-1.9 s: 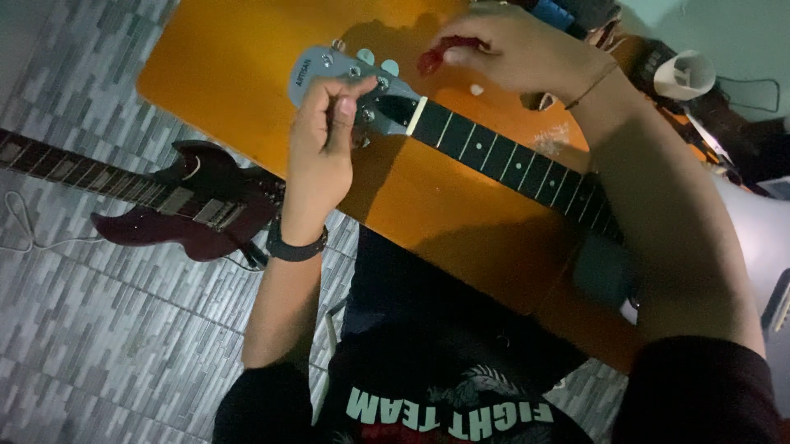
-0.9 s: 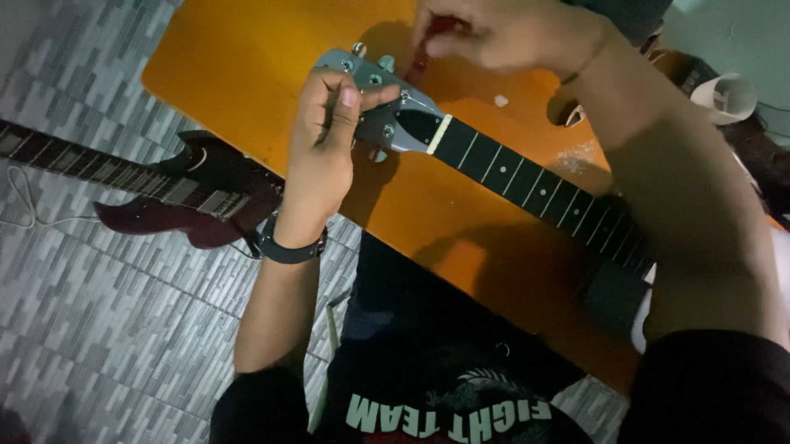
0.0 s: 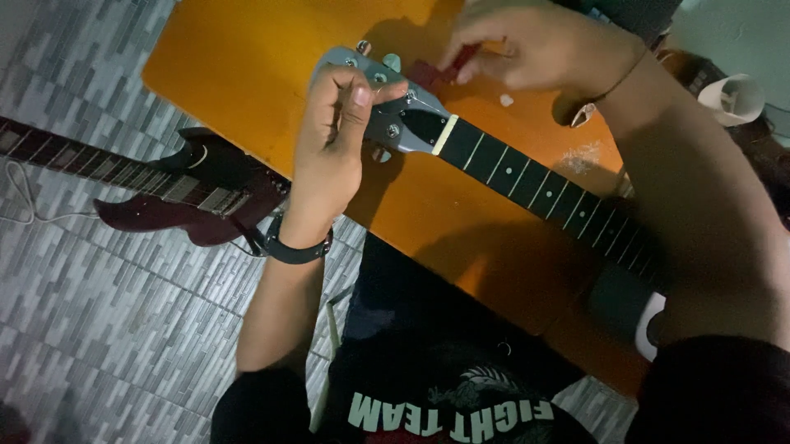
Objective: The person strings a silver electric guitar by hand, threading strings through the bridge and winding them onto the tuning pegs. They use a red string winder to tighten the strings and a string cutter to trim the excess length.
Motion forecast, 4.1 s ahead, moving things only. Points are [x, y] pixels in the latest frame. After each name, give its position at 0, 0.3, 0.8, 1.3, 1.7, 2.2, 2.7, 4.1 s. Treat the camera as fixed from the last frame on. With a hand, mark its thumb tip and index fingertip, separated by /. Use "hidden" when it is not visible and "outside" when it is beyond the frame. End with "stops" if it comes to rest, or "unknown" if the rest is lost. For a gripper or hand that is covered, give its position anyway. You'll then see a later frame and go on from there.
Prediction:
red string winder: [444, 67] [423, 55] [443, 72] [445, 62] [419, 47] [434, 61] [450, 72] [422, 49]
right hand: [466, 73]/[444, 66] [436, 43]/[418, 46] [468, 73]/[447, 76] [473, 67]/[448, 63] [425, 35]/[407, 33] [455, 55]/[437, 59] [476, 75]/[454, 71] [429, 43]/[410, 40]

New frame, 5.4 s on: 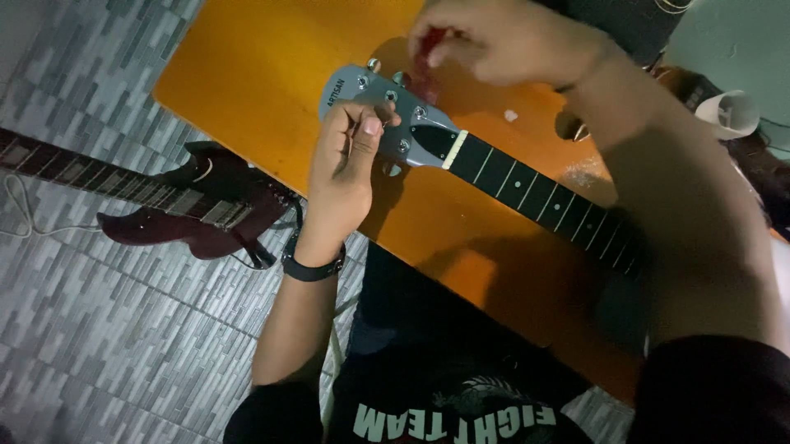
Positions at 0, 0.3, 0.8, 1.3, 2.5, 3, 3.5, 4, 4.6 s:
red string winder: [426, 62] [454, 86] [434, 61] [456, 88] [460, 84] [449, 71] [429, 61] [421, 61] [423, 61]
right hand: [439, 56]/[415, 56] [477, 87]/[462, 88] [441, 48]/[426, 49] [475, 91]/[455, 93] [483, 83]/[456, 88] [465, 74]/[444, 76] [440, 55]/[420, 59] [427, 52]/[411, 52] [426, 54]/[415, 53]

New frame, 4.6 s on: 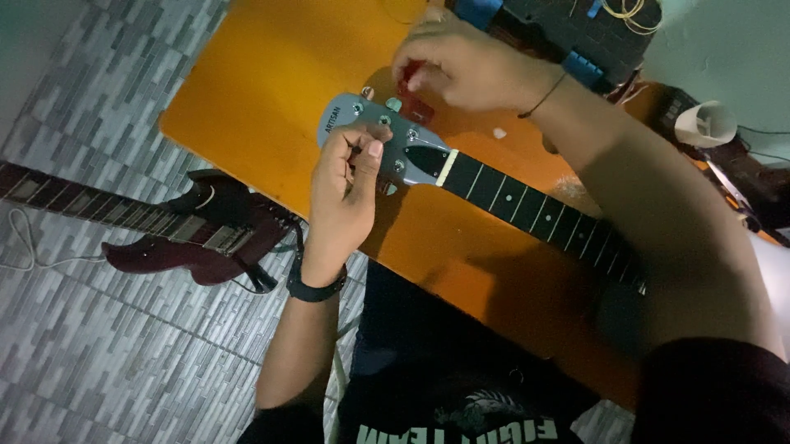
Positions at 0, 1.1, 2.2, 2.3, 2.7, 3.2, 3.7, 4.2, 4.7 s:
red string winder: [411, 89] [433, 81] [446, 109] [441, 107] [442, 97] [537, 96] [702, 344] [727, 363] [785, 438]
left hand: [375, 148]/[380, 148] [377, 147]/[381, 146] [377, 143]/[381, 145] [379, 143]/[382, 147] [378, 145]/[380, 146] [409, 142]/[399, 137] [509, 220]/[505, 179] [570, 270]/[564, 211] [498, 253]/[488, 199]
right hand: [414, 82]/[404, 82] [449, 67]/[427, 75] [471, 108]/[449, 112] [465, 104]/[447, 111] [461, 95]/[441, 100] [527, 130]/[515, 96] [707, 348]/[734, 295] [731, 361]/[773, 330] [768, 438]/[780, 401]

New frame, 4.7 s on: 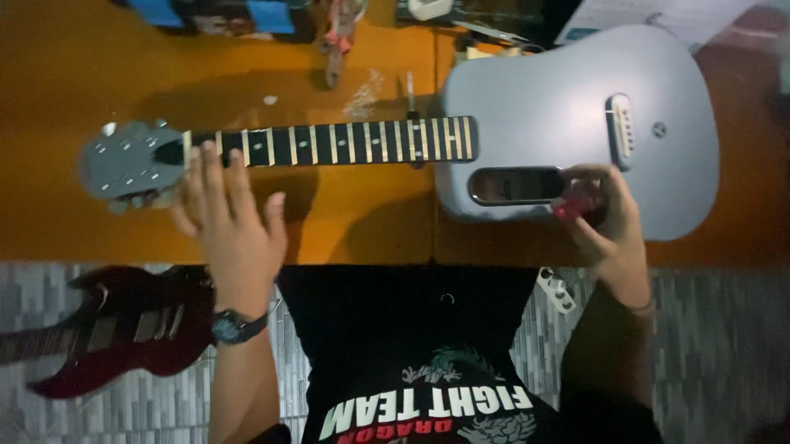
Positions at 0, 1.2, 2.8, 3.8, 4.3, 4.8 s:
red string winder: [576, 203] [341, 102] [352, 104] stops
coiled guitar string: hidden hidden [237, 4] [298, 104] outside outside
left hand: [278, 192]/[235, 152] [301, 214]/[289, 203] [303, 210]/[289, 208] [317, 189]/[301, 171] [286, 192]/[277, 180] [246, 131]/[240, 127]
right hand: [561, 212]/[561, 176] [344, 91]/[341, 101] outside [291, 108]/[307, 106] outside outside

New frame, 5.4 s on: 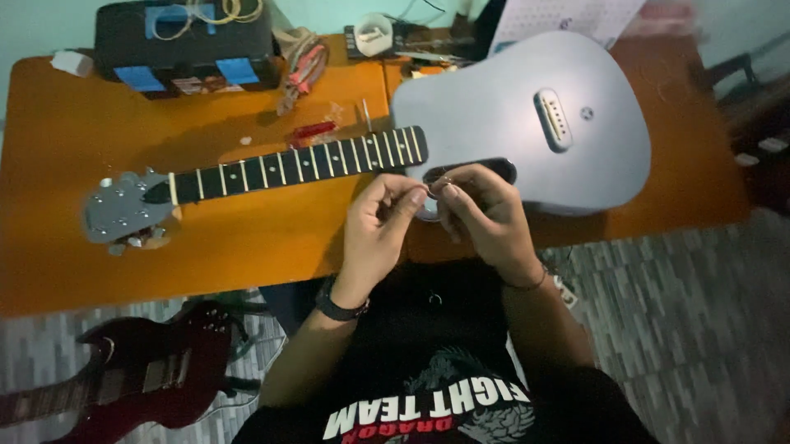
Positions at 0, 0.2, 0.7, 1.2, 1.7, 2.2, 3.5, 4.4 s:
coiled guitar string: [434, 197] [458, 220] [465, 243] [457, 245] [453, 250] [464, 248] [439, 232] [448, 234]
left hand: [420, 191]/[421, 186] [444, 217]/[451, 214] [455, 238]/[454, 229] [445, 243]/[448, 231] [439, 240]/[449, 233] [424, 241]/[436, 244] [417, 237]/[421, 208] [406, 245]/[416, 249]
right hand: [448, 185]/[433, 185] [476, 204]/[463, 200] [475, 226]/[471, 228] [472, 230]/[467, 230] [473, 224]/[466, 225] [488, 227]/[479, 225] [464, 218]/[457, 217] [469, 212]/[458, 213]

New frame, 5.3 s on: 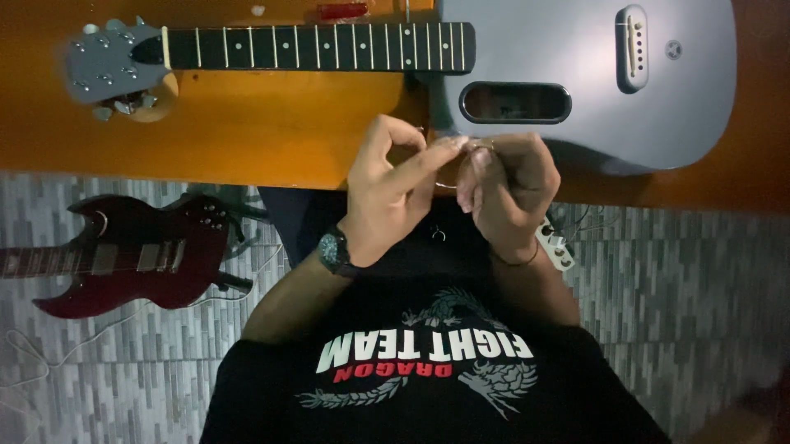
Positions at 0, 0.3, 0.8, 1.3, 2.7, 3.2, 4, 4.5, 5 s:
coiled guitar string: [454, 163] [463, 151] [477, 130] [428, 152] [431, 144] [427, 141] [427, 143] [413, 132] [441, 134]
left hand: [437, 151]/[458, 142] [445, 150]/[429, 120] [438, 147]/[440, 127] [424, 131]/[382, 134] [411, 120]/[413, 130] [414, 116]/[414, 139] [409, 129]/[415, 135] [382, 115]/[391, 129] [410, 127]/[413, 125]
right hand: [488, 153]/[477, 153] [506, 139]/[493, 136] [518, 118]/[507, 117] [463, 151]/[455, 144] [441, 148]/[444, 136] [424, 151]/[430, 138] [422, 145]/[434, 127] [506, 153]/[452, 152] [436, 164]/[430, 129]

